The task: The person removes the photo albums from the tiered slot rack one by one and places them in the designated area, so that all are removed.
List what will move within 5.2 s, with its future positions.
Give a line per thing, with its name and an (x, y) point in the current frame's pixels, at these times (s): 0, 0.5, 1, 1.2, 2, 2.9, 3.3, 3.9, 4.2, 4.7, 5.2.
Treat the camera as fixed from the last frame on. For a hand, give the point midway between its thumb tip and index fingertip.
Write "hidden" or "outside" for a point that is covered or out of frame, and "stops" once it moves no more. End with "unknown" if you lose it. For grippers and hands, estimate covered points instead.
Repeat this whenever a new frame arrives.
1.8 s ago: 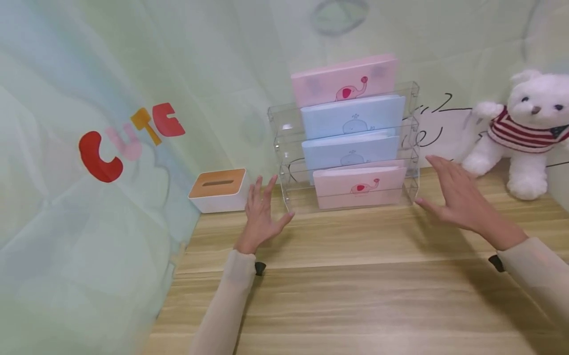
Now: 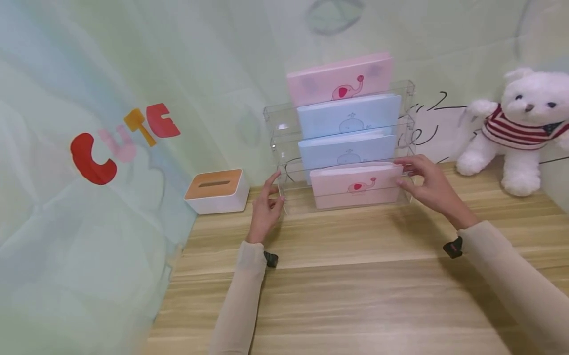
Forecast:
pink elephant photo album: (356, 185) (355, 185) (355, 185) (356, 186) (359, 180) (356, 171) (357, 173) (347, 195) (341, 207) (337, 209) (332, 215)
right hand: (382, 172) (375, 171) (373, 169) (373, 167) (377, 159) (379, 150) (382, 150) (369, 173) (362, 184) (356, 187) (349, 188)

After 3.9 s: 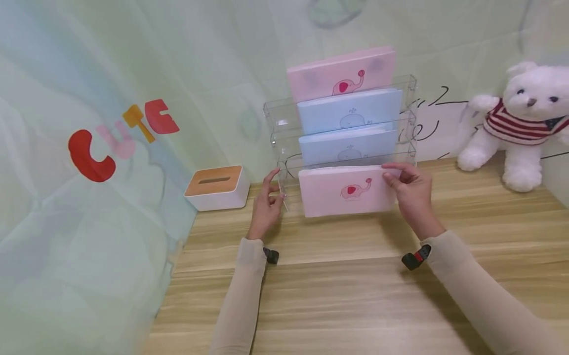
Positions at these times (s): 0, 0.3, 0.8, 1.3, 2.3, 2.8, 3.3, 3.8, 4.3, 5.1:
pink elephant photo album: (348, 191) (342, 203) (337, 206) (332, 212) (332, 222) (333, 224) stops
right hand: (370, 170) (363, 180) (357, 184) (350, 185) (343, 190) (343, 189) (348, 188) (361, 180) (373, 157) (374, 137)

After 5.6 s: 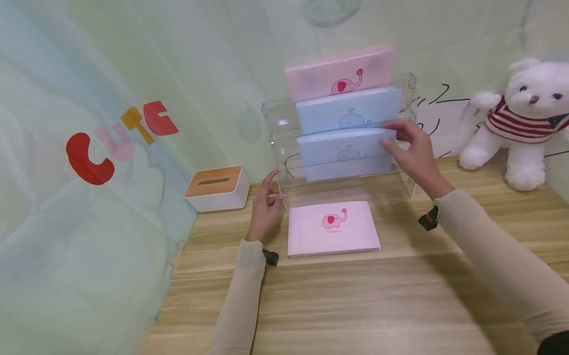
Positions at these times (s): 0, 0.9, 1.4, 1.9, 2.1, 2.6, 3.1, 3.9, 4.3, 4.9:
blue whale photo album: (347, 155) (346, 154) (349, 151) (351, 138) (351, 137) (362, 133) (380, 133) (408, 171) (417, 197) (426, 209)
right hand: (371, 134) (365, 132) (369, 125) (374, 112) (376, 110) (389, 104) (410, 104) (436, 136) (436, 155) (442, 169)

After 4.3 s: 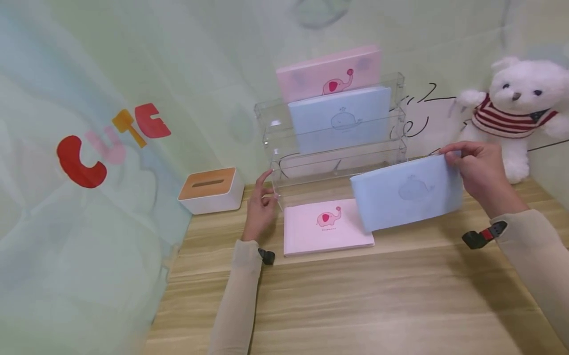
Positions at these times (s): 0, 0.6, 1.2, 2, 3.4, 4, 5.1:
blue whale photo album: (408, 192) (417, 204) (414, 208) (413, 211) stops
right hand: (426, 152) (431, 165) (426, 173) (423, 182) (414, 149) (405, 128) (389, 115)

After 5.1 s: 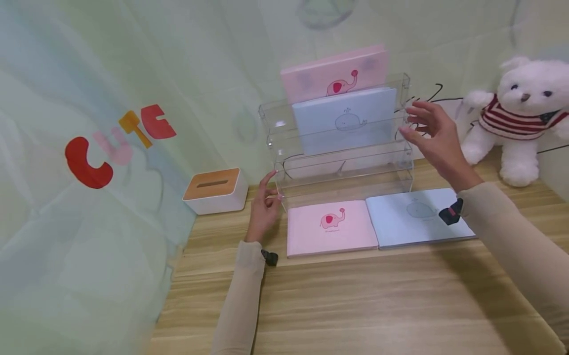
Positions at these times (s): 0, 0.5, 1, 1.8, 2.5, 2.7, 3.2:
blue whale photo album: (345, 120) (345, 120) (345, 120) (345, 122) (345, 123) (346, 120) (347, 106)
right hand: (394, 116) (383, 104) (375, 98) (366, 94) (366, 93) (367, 90) (373, 75)

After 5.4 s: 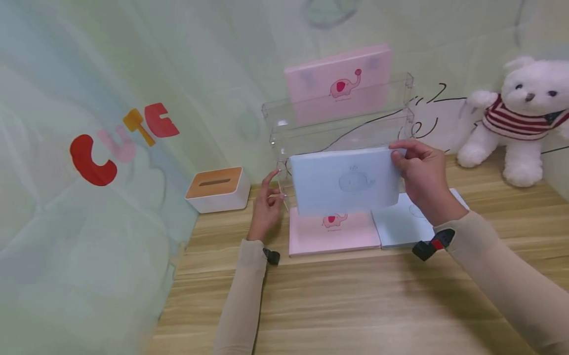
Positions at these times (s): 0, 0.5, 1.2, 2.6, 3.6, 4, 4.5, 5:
blue whale photo album: (346, 181) (340, 209) (339, 240) (342, 285) stops
right hand: (376, 149) (370, 174) (366, 208) (361, 246) (357, 244) (362, 241) (368, 212) (374, 180)

